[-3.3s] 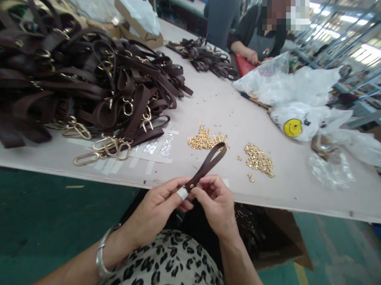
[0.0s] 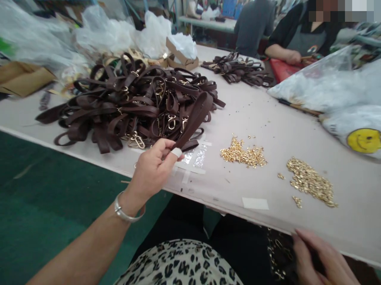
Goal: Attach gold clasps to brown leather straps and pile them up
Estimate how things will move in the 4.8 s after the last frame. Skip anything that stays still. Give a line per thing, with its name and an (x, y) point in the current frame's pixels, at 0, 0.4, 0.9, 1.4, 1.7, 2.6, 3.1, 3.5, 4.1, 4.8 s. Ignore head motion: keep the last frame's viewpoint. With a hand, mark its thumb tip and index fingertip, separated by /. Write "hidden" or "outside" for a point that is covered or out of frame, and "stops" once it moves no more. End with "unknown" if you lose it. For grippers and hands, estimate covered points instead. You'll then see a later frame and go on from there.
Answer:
brown leather loop strap with gold clasp: (192, 127) (213, 163) (213, 162) (212, 164) (213, 161) (231, 170) (238, 180) (238, 182) (240, 194) (241, 193)
left hand: (180, 151)/(181, 148) (201, 174)/(207, 167) (208, 185)/(210, 174) (209, 186)/(207, 178) (210, 186)/(209, 177) (216, 198)/(225, 186) (226, 201)/(230, 192) (223, 196)/(228, 189) (231, 215)/(235, 195) (224, 211)/(233, 211)
right hand: (286, 230)/(287, 221) (249, 168)/(249, 166) (245, 164)/(246, 163) (246, 167)/(245, 166) (246, 168)/(245, 167) (221, 196)/(221, 195) (262, 203)/(263, 199) (301, 208)/(298, 204) (294, 211)/(295, 202) (235, 215)/(233, 211)

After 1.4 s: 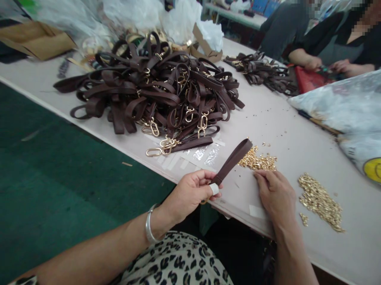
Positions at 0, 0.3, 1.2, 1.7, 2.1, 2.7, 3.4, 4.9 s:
brown leather loop strap with gold clasp: (228, 166) (229, 163) (246, 176) (251, 187) (251, 189) (252, 202) (254, 202) (252, 206)
left hand: (222, 188)/(220, 179) (223, 188)/(222, 178) (227, 201)/(237, 191) (237, 206)/(240, 197) (234, 200)/(239, 194) (241, 222)/(245, 202) (234, 216)/(243, 217) (241, 230)/(246, 229)
right hand: (257, 174)/(255, 173) (259, 176)/(256, 174) (232, 200)/(231, 199) (271, 215)/(272, 211) (307, 226)/(303, 221) (301, 228)/(303, 220) (244, 222)/(243, 218) (246, 225)/(258, 215)

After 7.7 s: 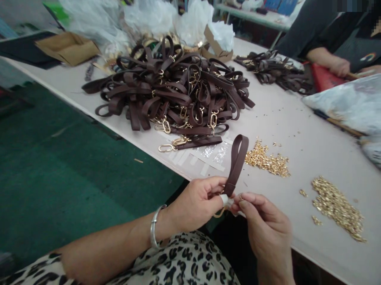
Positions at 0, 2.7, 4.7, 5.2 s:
brown leather loop strap with gold clasp: (235, 170) (263, 193) hidden hidden
left hand: (229, 202)/(245, 190) (251, 218)/(246, 208) unknown
right hand: (241, 202)/(241, 199) (324, 221)/(318, 214) unknown

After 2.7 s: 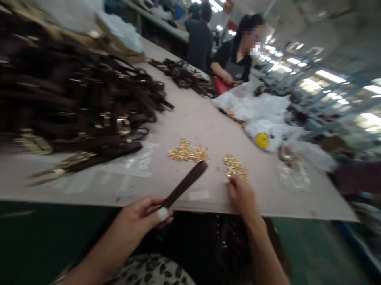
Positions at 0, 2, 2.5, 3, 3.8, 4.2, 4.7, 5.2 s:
brown leather loop strap with gold clasp: (110, 157) (110, 157) (110, 157) (111, 159) (121, 178) (116, 180) (112, 184) (138, 187)

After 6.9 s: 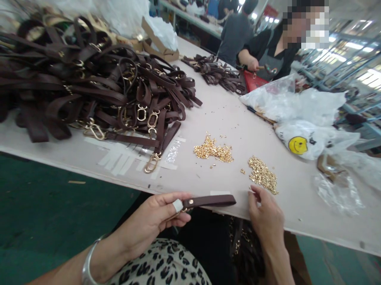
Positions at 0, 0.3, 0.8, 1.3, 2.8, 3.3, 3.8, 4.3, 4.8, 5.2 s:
brown leather loop strap with gold clasp: (207, 201) (201, 197) (210, 206) (211, 189) hidden hidden hidden hidden hidden hidden
brown leather loop strap with gold clasp: (131, 139) (131, 139) (131, 139) (131, 139) (131, 139) (131, 139) (131, 147) (165, 165) (180, 162) (192, 167)
left hand: (187, 205)/(192, 197) (181, 214)/(190, 202) (179, 205)/(188, 201) (185, 205)/(190, 204) (200, 235)/(200, 234) (127, 157)/(137, 148) (112, 142)/(118, 140) (159, 174)/(164, 162) (183, 191)/(186, 181) (183, 198)/(193, 188)
right hand: (248, 194)/(248, 188) (251, 190)/(248, 185) (248, 188)/(248, 184) (198, 212)/(193, 213) unknown

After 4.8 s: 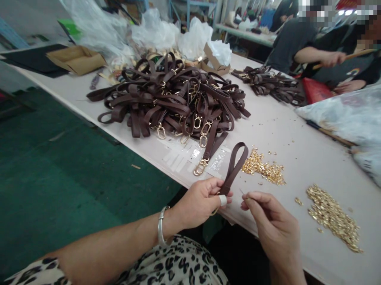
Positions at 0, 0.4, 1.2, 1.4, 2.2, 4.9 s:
brown leather loop strap with gold clasp: (233, 172) (244, 179) (254, 187) (258, 192) (252, 186) hidden
left hand: (233, 202)/(236, 192) (232, 208)/(243, 201) (229, 201)/(233, 189) (228, 199)/(234, 191) (239, 213)/(235, 204) (202, 156)/(203, 151)
right hand: (251, 199)/(248, 196) (237, 206)/(234, 203) (299, 207)/(300, 201) (304, 203)/(301, 198) (241, 213)/(245, 207) unknown

